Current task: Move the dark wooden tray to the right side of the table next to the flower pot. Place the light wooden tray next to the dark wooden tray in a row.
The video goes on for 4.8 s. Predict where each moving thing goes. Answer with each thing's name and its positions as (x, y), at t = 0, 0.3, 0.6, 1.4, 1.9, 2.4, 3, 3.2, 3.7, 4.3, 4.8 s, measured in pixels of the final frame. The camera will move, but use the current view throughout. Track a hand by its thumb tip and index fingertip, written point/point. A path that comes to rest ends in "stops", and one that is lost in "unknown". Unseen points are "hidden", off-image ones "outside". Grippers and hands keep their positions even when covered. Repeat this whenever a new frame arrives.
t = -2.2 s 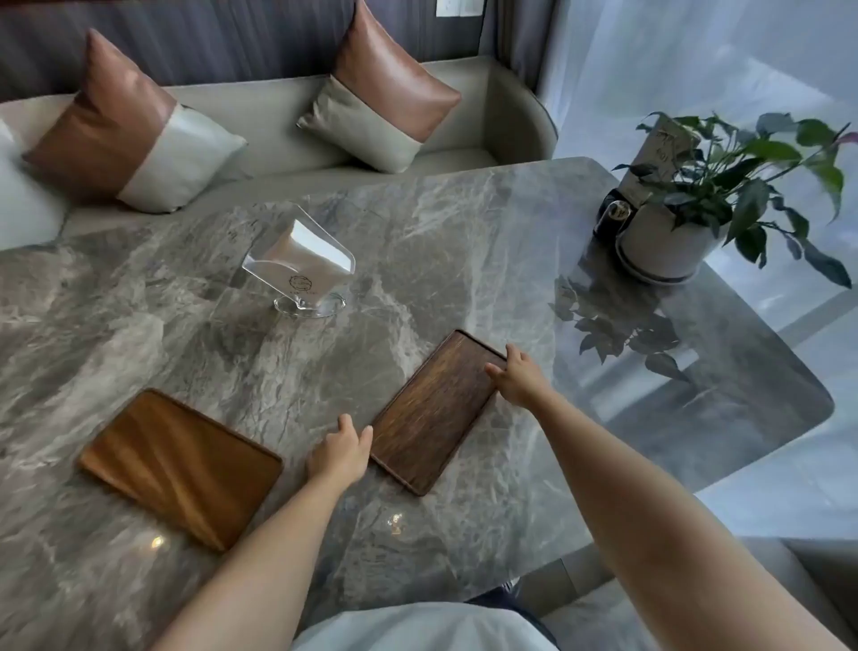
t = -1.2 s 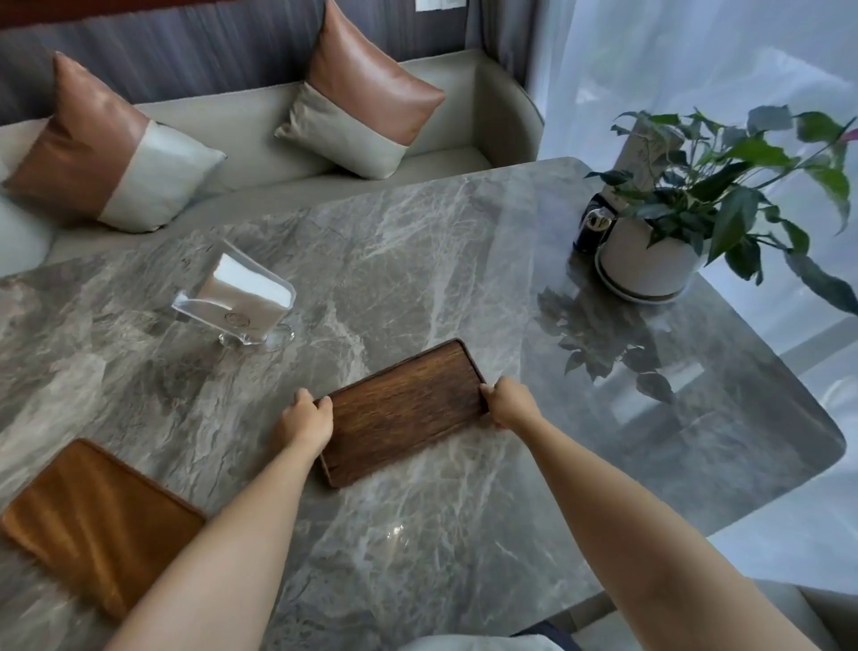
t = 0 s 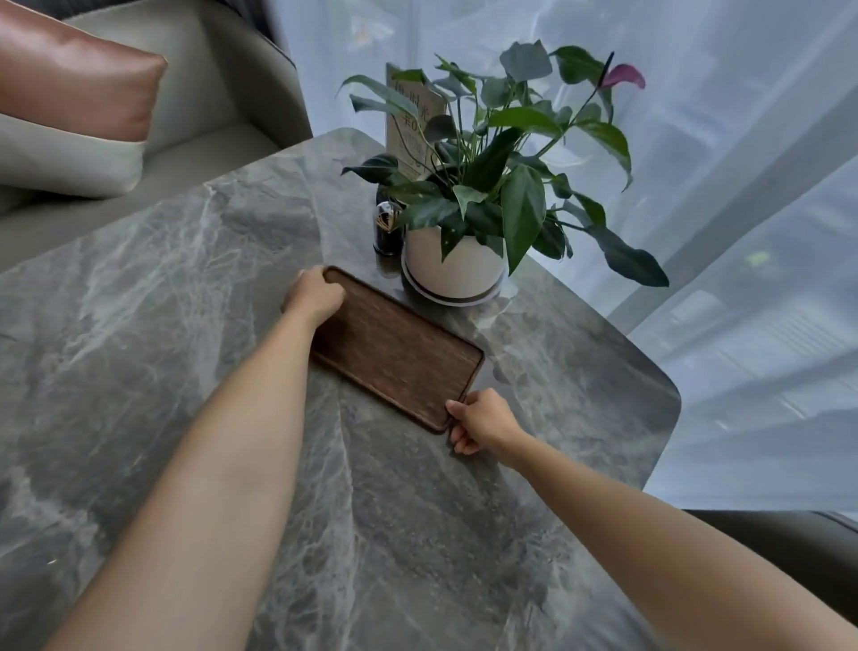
dark wooden tray: (391, 349) (397, 333) (401, 331) (388, 321) stops
left hand: (338, 291)/(326, 268) (343, 271)/(344, 269) (347, 270)/(347, 269) (318, 312)/(284, 267) (67, 444)/outside outside outside outside outside outside outside
right hand: (448, 402)/(455, 424) (445, 387)/(453, 410) (443, 382)/(449, 403) (428, 357)/(454, 348) (150, 433)/(203, 324) outside outside outside outside outside outside

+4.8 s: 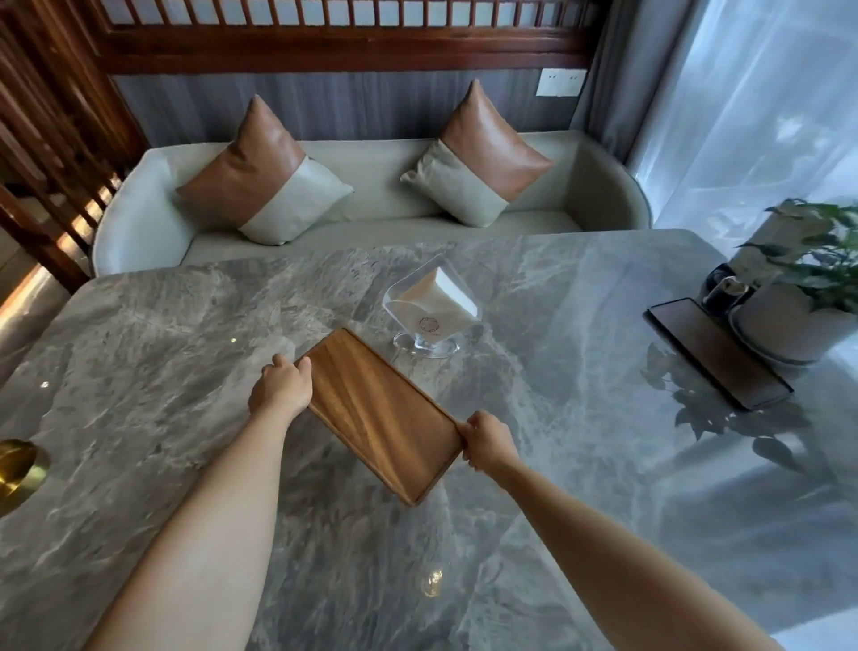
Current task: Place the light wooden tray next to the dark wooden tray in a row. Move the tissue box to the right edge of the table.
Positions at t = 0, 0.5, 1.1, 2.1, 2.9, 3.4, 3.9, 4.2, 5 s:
light wooden tray: (379, 415) (534, 351) (650, 357) (666, 373) (669, 365) stops
clear acrylic tissue holder: (432, 307) (432, 307) (432, 307) (432, 307) (432, 307) (432, 307) (432, 307) (432, 307) (464, 327)
left hand: (299, 356)/(275, 366) (464, 280)/(436, 284) (596, 291)/(565, 291) (615, 319)/(585, 317) (617, 303)/(596, 277) (490, 264)/(463, 224) (403, 305)/(376, 260) (409, 315)/(395, 263) (445, 332)/(439, 295)
right hand: (462, 422)/(468, 441) (612, 374)/(620, 391) (716, 391)/(732, 403) (727, 405)/(742, 419) (736, 362)/(749, 377) (565, 288)/(603, 245) (451, 314)/(476, 255) (448, 324)/(478, 274) (481, 338)/(502, 300)

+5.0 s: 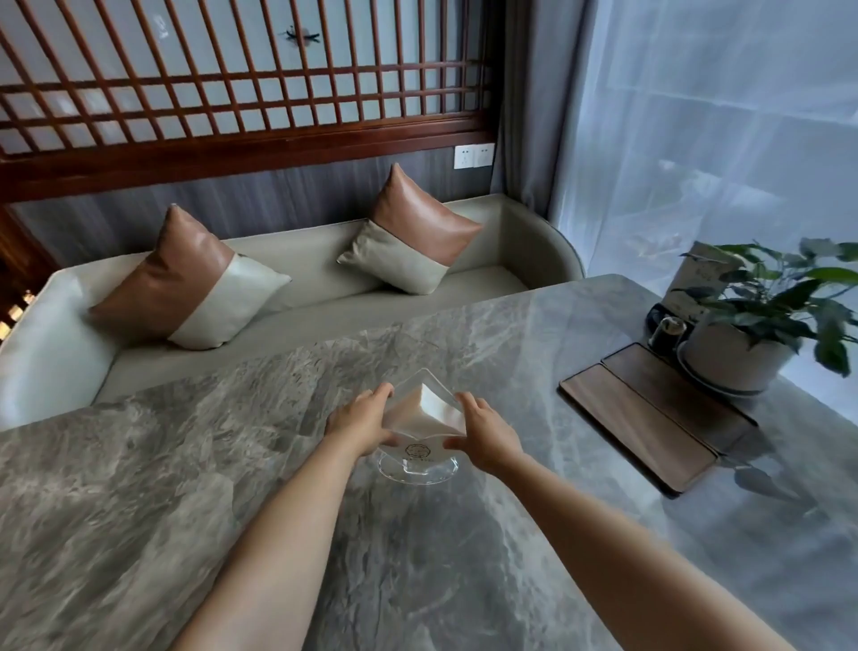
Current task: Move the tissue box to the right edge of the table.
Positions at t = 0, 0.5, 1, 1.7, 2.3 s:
clear acrylic tissue holder: (421, 428) (608, 385) (850, 415) outside outside
left hand: (401, 440)/(387, 398) (596, 389)/(581, 339) (841, 416)/(821, 366) outside outside
right hand: (441, 441)/(456, 391) (643, 403)/(660, 355) outside outside outside

